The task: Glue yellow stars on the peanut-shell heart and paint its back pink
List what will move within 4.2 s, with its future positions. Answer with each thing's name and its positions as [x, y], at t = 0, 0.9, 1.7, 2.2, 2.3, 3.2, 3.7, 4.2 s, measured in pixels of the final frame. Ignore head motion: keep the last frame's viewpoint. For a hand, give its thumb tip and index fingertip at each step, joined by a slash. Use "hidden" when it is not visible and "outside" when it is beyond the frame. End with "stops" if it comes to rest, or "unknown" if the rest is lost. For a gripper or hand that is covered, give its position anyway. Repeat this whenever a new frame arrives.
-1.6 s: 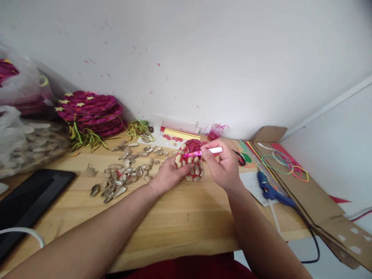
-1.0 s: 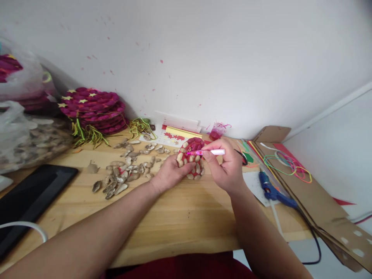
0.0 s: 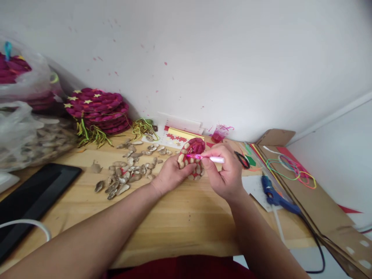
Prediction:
white paintbrush with pink tip: [205, 158] [214, 155] [211, 156] [212, 155] [212, 155] [217, 151] stops
right hand: [204, 157]/[203, 159] [213, 154]/[212, 155] [211, 154]/[209, 157] [213, 154]/[212, 156] [212, 153]/[211, 156] [217, 150]/[216, 151] [219, 148]/[219, 148] [220, 146]/[218, 148]

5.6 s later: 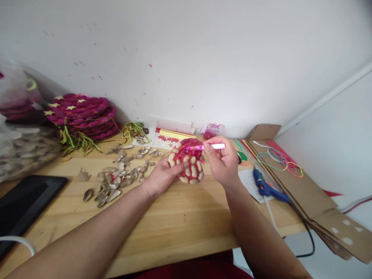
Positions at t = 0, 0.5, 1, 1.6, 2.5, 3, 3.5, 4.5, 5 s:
white paintbrush with pink tip: [205, 147] [206, 146] [204, 146] [202, 149] [204, 149] [200, 150] [197, 152] [199, 149] [199, 149]
left hand: [192, 163]/[190, 164] [192, 164]/[190, 163] [192, 165]/[190, 165] [192, 164]/[190, 163] [193, 163]/[190, 160] [192, 161]/[186, 162] [192, 160]/[185, 161] [192, 161]/[181, 165] [191, 160]/[186, 159]
right hand: [206, 145]/[206, 145] [207, 144]/[206, 145] [207, 143]/[206, 144] [205, 146]/[203, 147] [205, 145]/[205, 146] [200, 149]/[199, 151] [197, 150]/[197, 153] [200, 147]/[200, 149] [201, 147]/[201, 149]

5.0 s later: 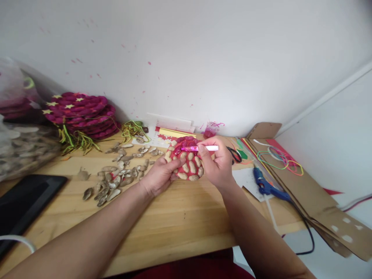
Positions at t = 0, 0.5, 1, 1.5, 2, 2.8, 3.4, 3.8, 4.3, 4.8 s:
white paintbrush with pink tip: [199, 148] [198, 149] [200, 148] [199, 148] [198, 148] [198, 148] [197, 149] [199, 149] [193, 154] [199, 148]
right hand: [201, 145]/[200, 147] [200, 146]/[200, 149] [201, 145]/[201, 147] [201, 145]/[201, 147] [200, 145]/[200, 148] [200, 146]/[199, 148] [199, 147]/[198, 148] [199, 147]/[198, 148] [191, 153]/[191, 155] [201, 147]/[200, 149]

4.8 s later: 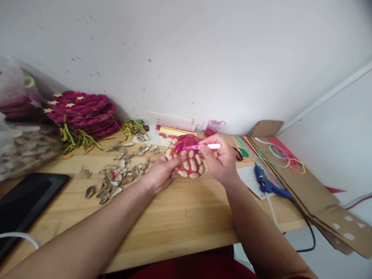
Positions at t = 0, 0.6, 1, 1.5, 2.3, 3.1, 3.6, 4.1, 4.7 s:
white paintbrush with pink tip: [201, 146] [205, 146] [214, 140] [228, 120] [224, 121] [206, 148] [212, 148] [212, 150] [215, 149]
left hand: [192, 158]/[186, 157] [195, 164]/[186, 164] [194, 162]/[192, 160] [193, 159]/[192, 160] [194, 160]/[192, 161] [191, 163]/[191, 160] [190, 164]/[192, 160] [190, 163]/[194, 156] [189, 163]/[193, 156]
right hand: [202, 145]/[201, 147] [206, 141]/[207, 146] [215, 136]/[214, 139] [230, 114]/[230, 119] [223, 117]/[223, 121] [207, 147]/[206, 146] [213, 145]/[213, 144] [211, 149]/[212, 148] [213, 149]/[213, 149]

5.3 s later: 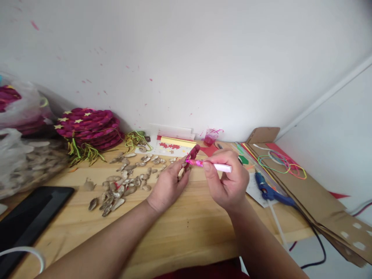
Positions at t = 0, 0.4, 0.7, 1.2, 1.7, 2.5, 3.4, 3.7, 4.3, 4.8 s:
peanut-shell ornament: [189, 163] [190, 164] [190, 164] [190, 165] [189, 167] [190, 169] [191, 172] stops
white paintbrush with pink tip: [208, 165] [212, 161] [215, 158] [202, 162] [201, 163] [201, 160] [202, 157] [201, 158] [203, 156] [206, 153]
left hand: [187, 171]/[192, 162] [188, 172]/[193, 161] [191, 173]/[193, 170] [192, 174]/[189, 173] [192, 172]/[189, 173] [196, 172]/[192, 179] [198, 173]/[193, 171] [197, 174]/[191, 172] [197, 173]/[185, 176] [197, 173]/[185, 177]
right hand: [205, 163]/[207, 165] [210, 160]/[211, 161] [213, 157]/[214, 157] [201, 162]/[201, 162] [199, 163]/[198, 162] [200, 160]/[198, 160] [203, 155]/[201, 155] [202, 155]/[202, 156] [204, 153]/[203, 154] [204, 152]/[204, 153]

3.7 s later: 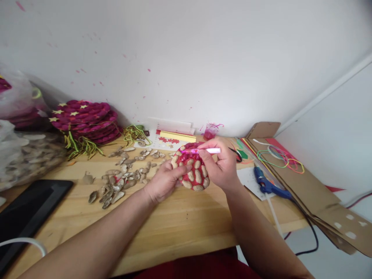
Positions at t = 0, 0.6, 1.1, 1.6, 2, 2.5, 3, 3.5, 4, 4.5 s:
left hand: [197, 167]/[190, 165] [197, 166]/[185, 170] [197, 167]/[185, 171] [198, 167]/[184, 172] [198, 167]/[190, 168] [200, 167]/[193, 166] [199, 167]/[193, 166] [196, 167]/[193, 166] [197, 167]/[193, 169] [192, 167]/[189, 167]

